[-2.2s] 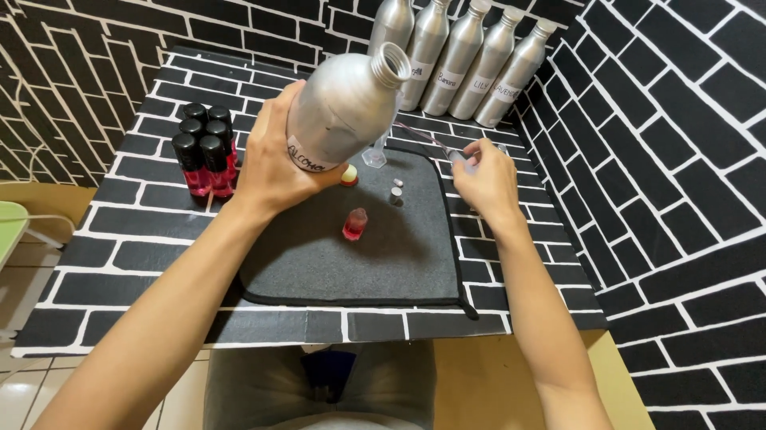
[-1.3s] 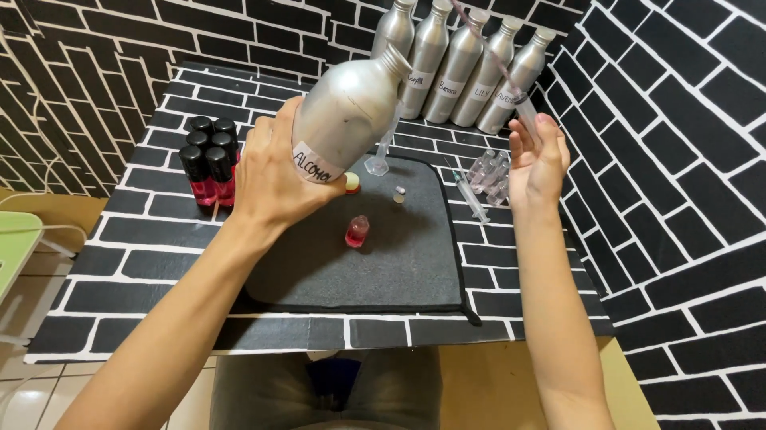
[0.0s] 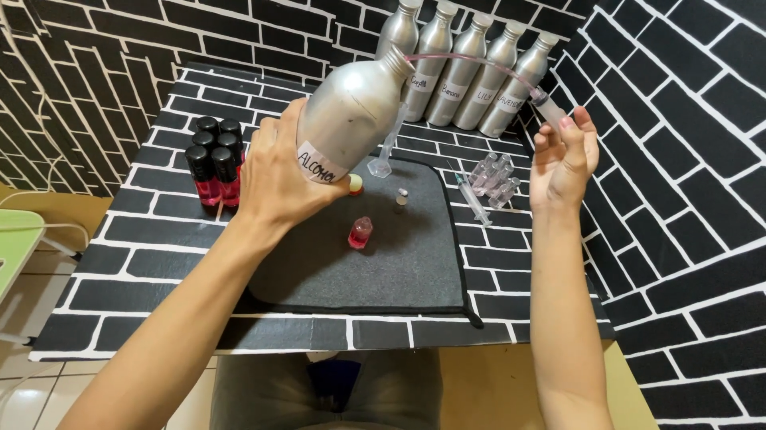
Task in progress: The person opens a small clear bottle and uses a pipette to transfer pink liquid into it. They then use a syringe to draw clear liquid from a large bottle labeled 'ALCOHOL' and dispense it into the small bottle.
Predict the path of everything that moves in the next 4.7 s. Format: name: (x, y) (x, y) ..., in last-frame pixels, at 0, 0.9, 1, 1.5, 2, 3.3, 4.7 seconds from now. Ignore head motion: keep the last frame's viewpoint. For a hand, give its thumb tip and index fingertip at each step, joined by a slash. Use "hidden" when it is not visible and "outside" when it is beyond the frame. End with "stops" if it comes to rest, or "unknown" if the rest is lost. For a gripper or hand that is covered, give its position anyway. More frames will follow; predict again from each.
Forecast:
large aluminium bottle labeled ALCOHOL: (337, 134) (352, 147) (354, 149) (356, 152) stops
plastic syringe with long flexible tube: (552, 113) (473, 62) (475, 65) (471, 72) (477, 76) (484, 80) (491, 85)
left hand: (347, 182)/(303, 100) (348, 191)/(320, 109) (350, 193)/(323, 110) (351, 193)/(327, 112) stops
right hand: (564, 118)/(577, 111) (510, 44)/(490, 33) (511, 39)/(485, 25) (505, 36)/(479, 27) (528, 33)/(481, 22) (537, 37)/(504, 31) (552, 48)/(519, 55)

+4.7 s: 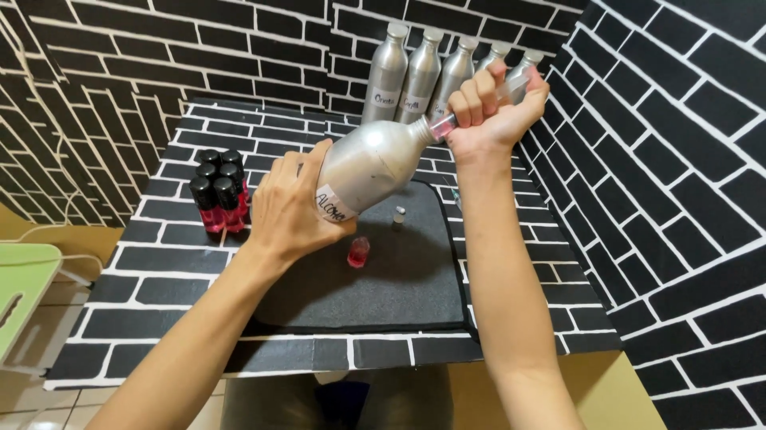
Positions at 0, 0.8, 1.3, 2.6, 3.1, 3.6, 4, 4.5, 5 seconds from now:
large aluminium bottle labeled ALCOHOL: (353, 179) (353, 178) (353, 179) (336, 167) (326, 161) (325, 160) (305, 131) (301, 121) (301, 125)
plastic syringe with long flexible tube: (475, 105) (477, 106) (478, 105) (530, 98) (530, 119) (543, 123) (552, 135) (544, 139) (530, 144)
left hand: (348, 217)/(326, 141) (361, 220)/(323, 143) (361, 221)/(323, 143) (357, 208)/(313, 130) (352, 195)/(303, 122) (350, 195)/(301, 125) (344, 168)/(284, 102) (338, 148)/(275, 94) (340, 155)/(263, 95)
right hand: (530, 68)/(499, 77) (531, 71)/(505, 67) (531, 70)/(507, 64) (579, 89)/(573, 82) (565, 116)/(552, 118) (578, 123)/(563, 125) (579, 129)/(561, 133) (573, 128)/(553, 129) (556, 130)/(535, 128)

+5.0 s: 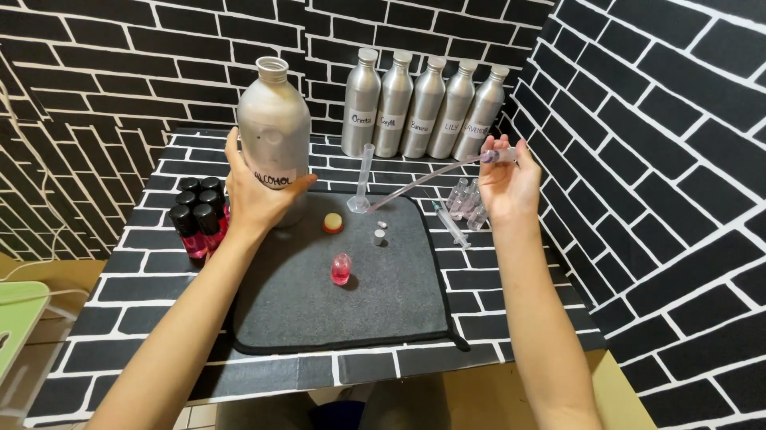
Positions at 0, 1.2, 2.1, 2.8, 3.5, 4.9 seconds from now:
plastic syringe with long flexible tube: (500, 155) (488, 164) (473, 134) (465, 146) (433, 137) (409, 162)
clear plastic graduated cylinder: (363, 179) (363, 177) (315, 213) (315, 217) (311, 216) (302, 231)
left hand: (314, 177)/(236, 125) (372, 189)/(364, 184) (318, 226)/(328, 219) (315, 227)/(327, 218) (303, 209)/(330, 206) (297, 218)/(316, 226)
right hand: (523, 140)/(504, 140) (514, 147)/(493, 146) (492, 121)/(476, 122) (487, 133)/(470, 135) (467, 127)/(446, 123) (441, 158)/(427, 151)

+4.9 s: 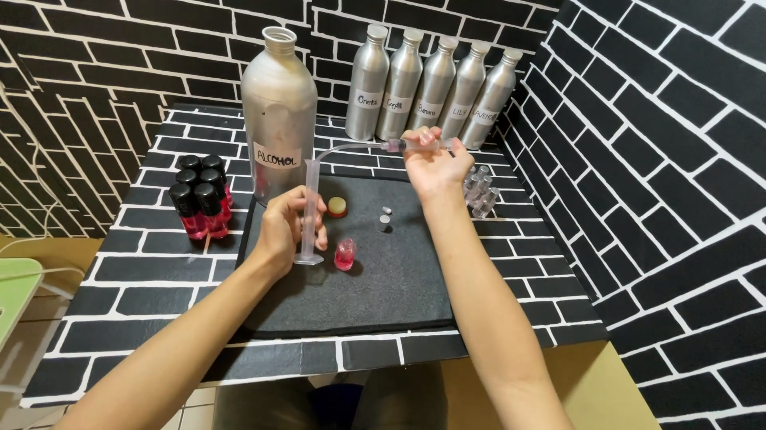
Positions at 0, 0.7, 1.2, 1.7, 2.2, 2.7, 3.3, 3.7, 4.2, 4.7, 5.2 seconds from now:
plastic syringe with long flexible tube: (419, 146) (423, 145) (423, 145) (424, 146) (422, 145) (421, 146) (421, 146) (418, 146) (426, 127) (431, 138) (423, 161)
clear plastic graduated cylinder: (310, 213) (310, 209) (308, 208) (313, 208) (312, 210) (312, 210) (313, 210) (313, 210) (318, 202) (328, 200) (328, 198)
left hand: (305, 199)/(324, 208) (302, 191)/(326, 196) (301, 189)/(324, 194) (306, 189)/(327, 194) (307, 189)/(328, 195) (306, 189)/(327, 194) (306, 190)/(327, 194) (307, 190)/(328, 196) (315, 186)/(332, 185) (329, 193)/(340, 185) (327, 192)/(336, 183)
right hand: (452, 142)/(439, 134) (458, 142)/(445, 133) (457, 141)/(445, 132) (456, 141)/(444, 130) (454, 140)/(443, 129) (451, 139)/(442, 129) (450, 137)/(443, 128) (448, 137)/(443, 129) (453, 119)/(450, 110) (448, 131)/(453, 109) (422, 172)/(419, 155)

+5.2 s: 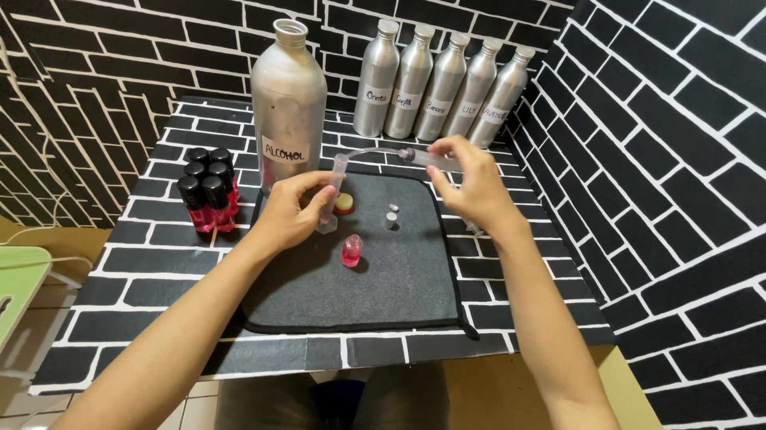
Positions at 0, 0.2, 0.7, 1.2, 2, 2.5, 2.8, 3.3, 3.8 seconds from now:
plastic syringe with long flexible tube: (431, 159) (424, 167) (436, 159) (465, 154) (464, 183) (462, 210) (458, 212) (458, 219) hidden
left hand: (333, 188)/(343, 179) (335, 189)/(344, 178) (339, 203)/(341, 179) (336, 200)/(338, 177) (329, 194)/(331, 172) (332, 196)/(335, 174) (334, 197)/(336, 175) (334, 196)/(336, 174) (345, 195)/(347, 171)
right hand: (430, 170)/(427, 153) (424, 180)/(410, 158) (425, 165)/(419, 145) (453, 153)/(448, 137) (451, 186)/(453, 174) (450, 214)/(461, 206) (447, 213)/(458, 207) (456, 212)/(463, 216) (411, 195)/(408, 189)

